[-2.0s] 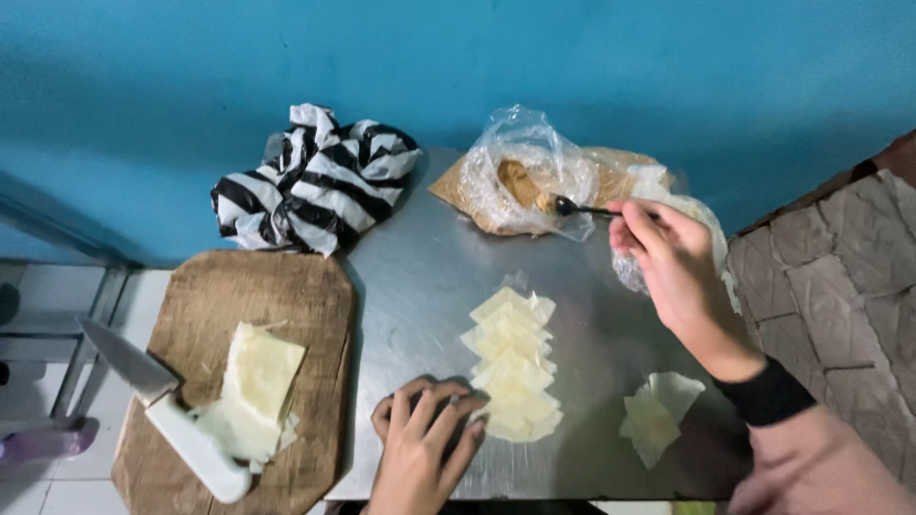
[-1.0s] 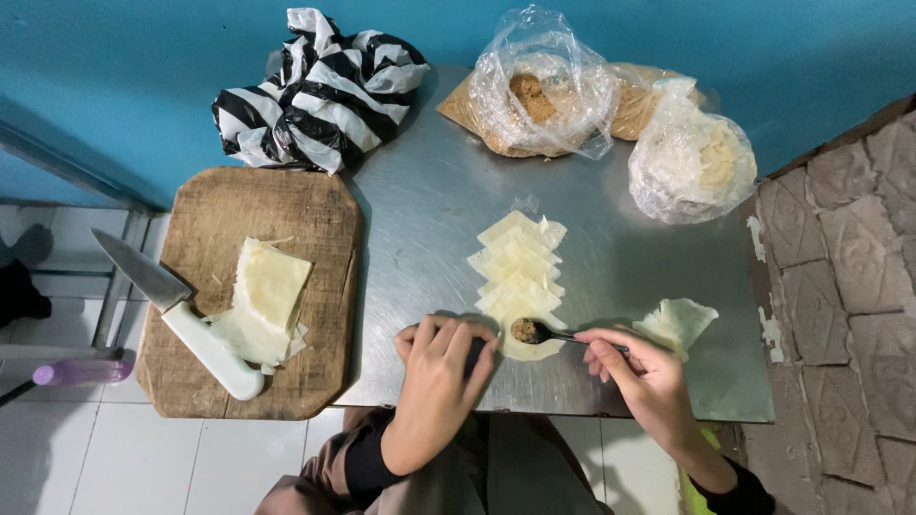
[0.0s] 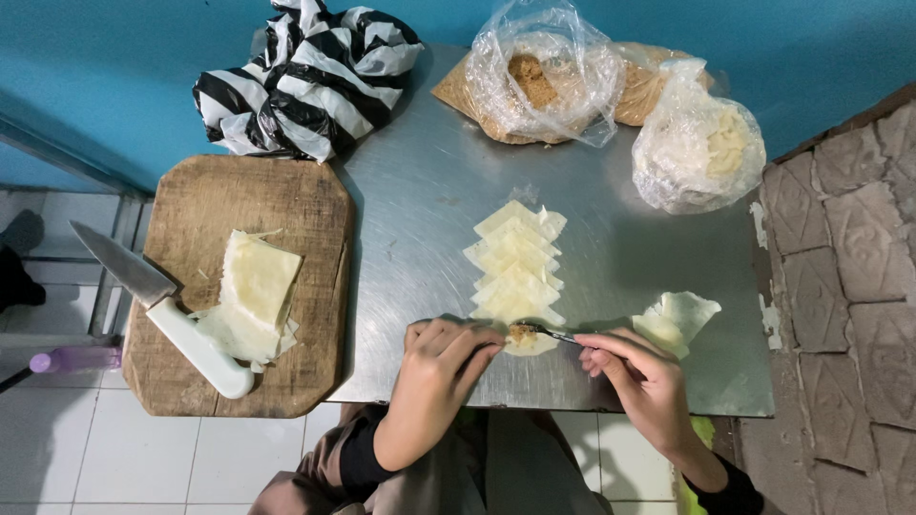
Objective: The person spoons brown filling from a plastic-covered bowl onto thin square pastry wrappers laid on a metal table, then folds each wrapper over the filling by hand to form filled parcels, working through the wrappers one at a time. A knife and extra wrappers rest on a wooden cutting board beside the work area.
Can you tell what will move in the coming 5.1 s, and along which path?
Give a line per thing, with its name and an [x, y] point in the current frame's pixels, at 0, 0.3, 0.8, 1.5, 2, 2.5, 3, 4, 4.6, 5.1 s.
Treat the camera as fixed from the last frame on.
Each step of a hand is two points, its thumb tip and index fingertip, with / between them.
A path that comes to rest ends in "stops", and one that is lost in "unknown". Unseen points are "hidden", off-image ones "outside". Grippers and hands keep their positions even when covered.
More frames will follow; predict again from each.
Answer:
small black spoon: [550, 332] [551, 331] [548, 334] [544, 337] [553, 349] [550, 355] [654, 122] [560, 83] [592, 142] [570, 321]
right hand: [596, 353]/[582, 338] [596, 356]/[582, 339] [599, 357]/[585, 342] [589, 371]/[580, 352] [592, 386]/[586, 368] [585, 404]/[576, 387] [693, 167]/[689, 152] [595, 79]/[580, 77] [649, 154]/[631, 147] [627, 334]/[608, 325]

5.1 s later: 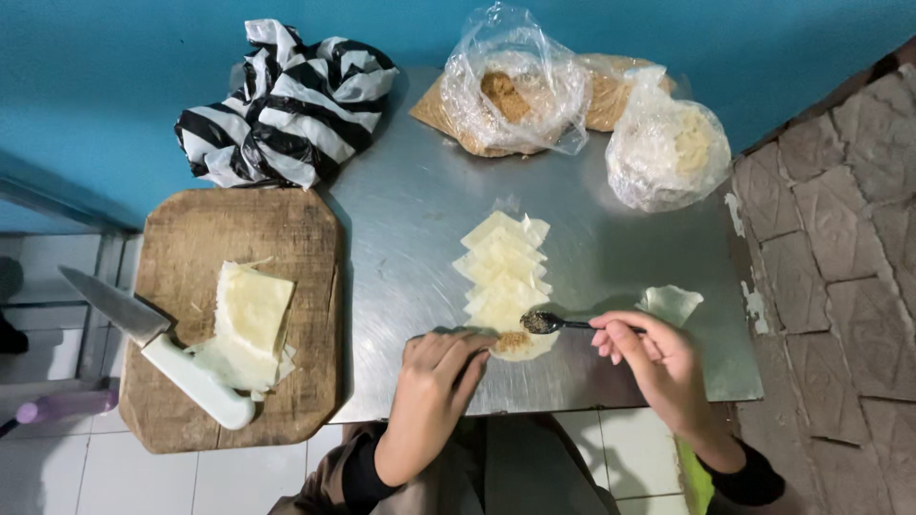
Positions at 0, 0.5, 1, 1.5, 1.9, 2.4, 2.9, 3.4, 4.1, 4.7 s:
small black spoon: [561, 323] [555, 339] [547, 349] [549, 341] [548, 339] [557, 119] [524, 117] stops
left hand: [483, 359]/[486, 340] [486, 357]/[485, 340] [487, 357]/[486, 341] [488, 357]/[489, 342] [486, 357]/[487, 342] [486, 355]/[489, 324] [490, 361]/[490, 330] [491, 366]/[490, 332] [496, 374]/[501, 344] [502, 378]/[506, 343]
right hand: [616, 331]/[598, 324] [610, 357]/[596, 349] [594, 375]/[583, 364] [592, 369]/[585, 358] [591, 374]/[590, 359] [585, 157]/[575, 136] [567, 174]/[560, 154] [575, 328]/[572, 308] [559, 343]/[563, 331] [532, 354]/[534, 332]

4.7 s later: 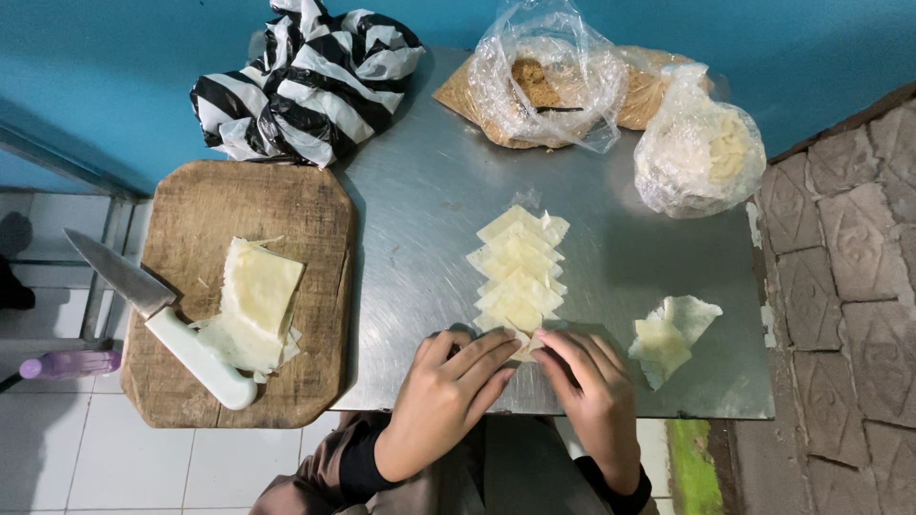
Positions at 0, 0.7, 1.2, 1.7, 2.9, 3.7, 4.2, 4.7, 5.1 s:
left hand: [508, 376]/[514, 340] [509, 374]/[513, 337] [506, 374]/[516, 339] [500, 373]/[512, 335] [517, 345]/[511, 330] [505, 355]/[506, 330] [507, 339]/[501, 323] [508, 336]/[503, 322] [505, 334]/[496, 322]
right hand: [539, 353]/[544, 331] [542, 364]/[532, 339] [548, 366]/[542, 345] [559, 385]/[540, 363] [541, 349]/[538, 331] [549, 353]/[540, 332] [542, 346]/[536, 327] [543, 340]/[536, 323] [541, 338]/[538, 325]

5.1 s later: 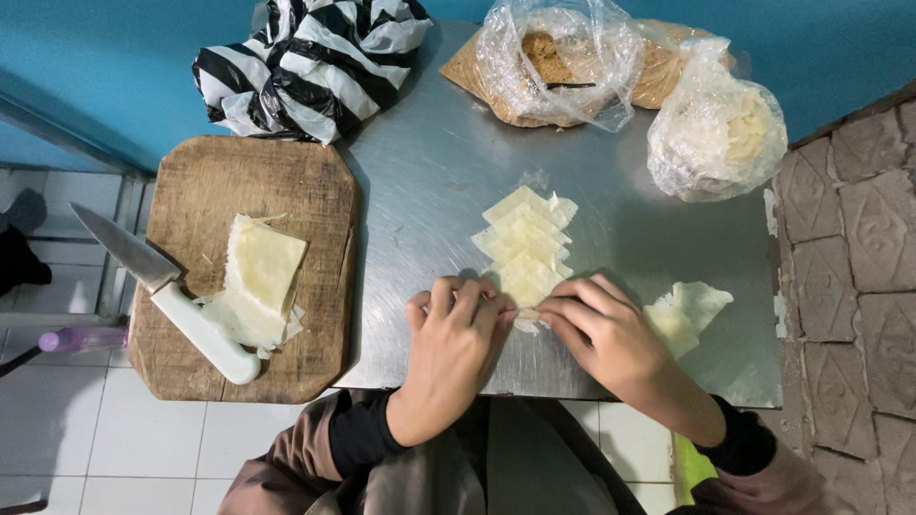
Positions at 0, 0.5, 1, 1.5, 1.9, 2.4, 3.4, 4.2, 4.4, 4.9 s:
thin square pastry wrapper: [528, 312] [529, 307] [528, 306] [526, 301] [526, 300] [524, 297] [523, 292] [524, 281] [522, 269] [524, 259]
left hand: [510, 318]/[501, 305] [516, 311]/[498, 305] [508, 303]/[496, 289] [505, 308]/[493, 291] [503, 307]/[489, 293] [508, 303]/[490, 294] [500, 305]/[508, 278] [496, 316]/[516, 280] [511, 322]/[512, 292] [509, 329]/[513, 296]
right hand: [546, 322]/[543, 309] [552, 308]/[549, 295] [547, 323]/[543, 301] [545, 307]/[551, 296] [544, 303]/[555, 294] [544, 300]/[535, 289] [541, 306]/[533, 286] [540, 299]/[535, 277] [543, 286]/[537, 263] [556, 279]/[525, 258]

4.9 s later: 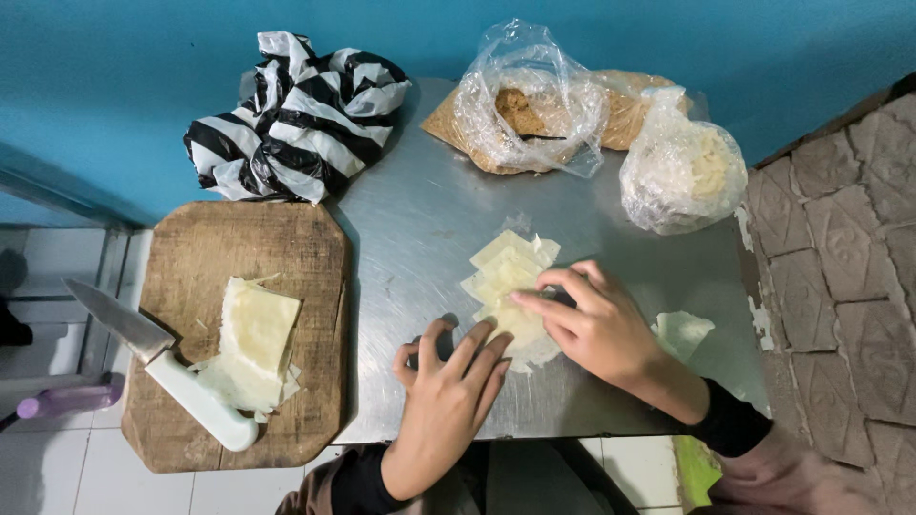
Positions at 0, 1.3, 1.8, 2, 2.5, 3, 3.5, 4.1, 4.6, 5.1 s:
thin square pastry wrapper: [512, 296] [524, 250] [566, 279] [626, 353] [589, 405] hidden hidden hidden hidden hidden
left hand: [503, 367]/[505, 334] [508, 360]/[503, 329] [504, 363]/[500, 331] [497, 361]/[495, 330] [492, 359]/[491, 329] [488, 357]/[485, 329] [486, 371]/[488, 335] [496, 372]/[494, 339] [498, 380]/[497, 357] [504, 382]/[494, 368]
right hand: [545, 313]/[513, 296] [527, 267]/[526, 248] [582, 295]/[577, 280] [640, 368]/[642, 342] [601, 408]/[588, 392] [559, 332]/[555, 328] [588, 447]/[582, 444] [597, 216]/[597, 187] [540, 121]/[537, 111] [546, 136]/[542, 120]

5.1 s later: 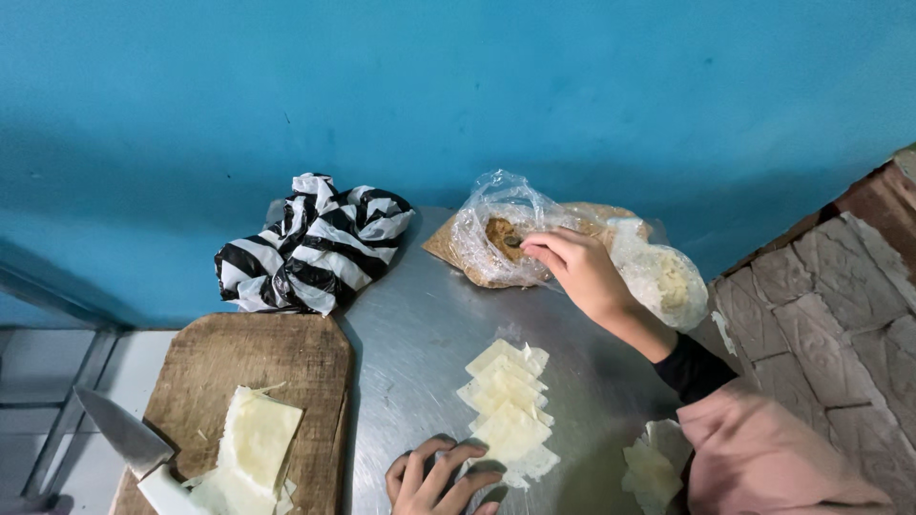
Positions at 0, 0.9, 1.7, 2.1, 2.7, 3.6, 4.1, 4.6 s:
small black spoon: [522, 243] [520, 238] [564, 288] [554, 433] [546, 439] [524, 480] [515, 492] [531, 460]
left hand: [500, 497]/[489, 481] [499, 504]/[488, 484] [482, 487]/[481, 448] [477, 480]/[470, 443] [473, 463]/[468, 438] [463, 460]/[460, 443] stops
right hand: [531, 252]/[526, 239] [546, 230]/[527, 231] [618, 286]/[601, 289] [607, 428]/[587, 426] [590, 446]/[577, 443] [566, 514]/[548, 508] outside [568, 513]/[551, 490]

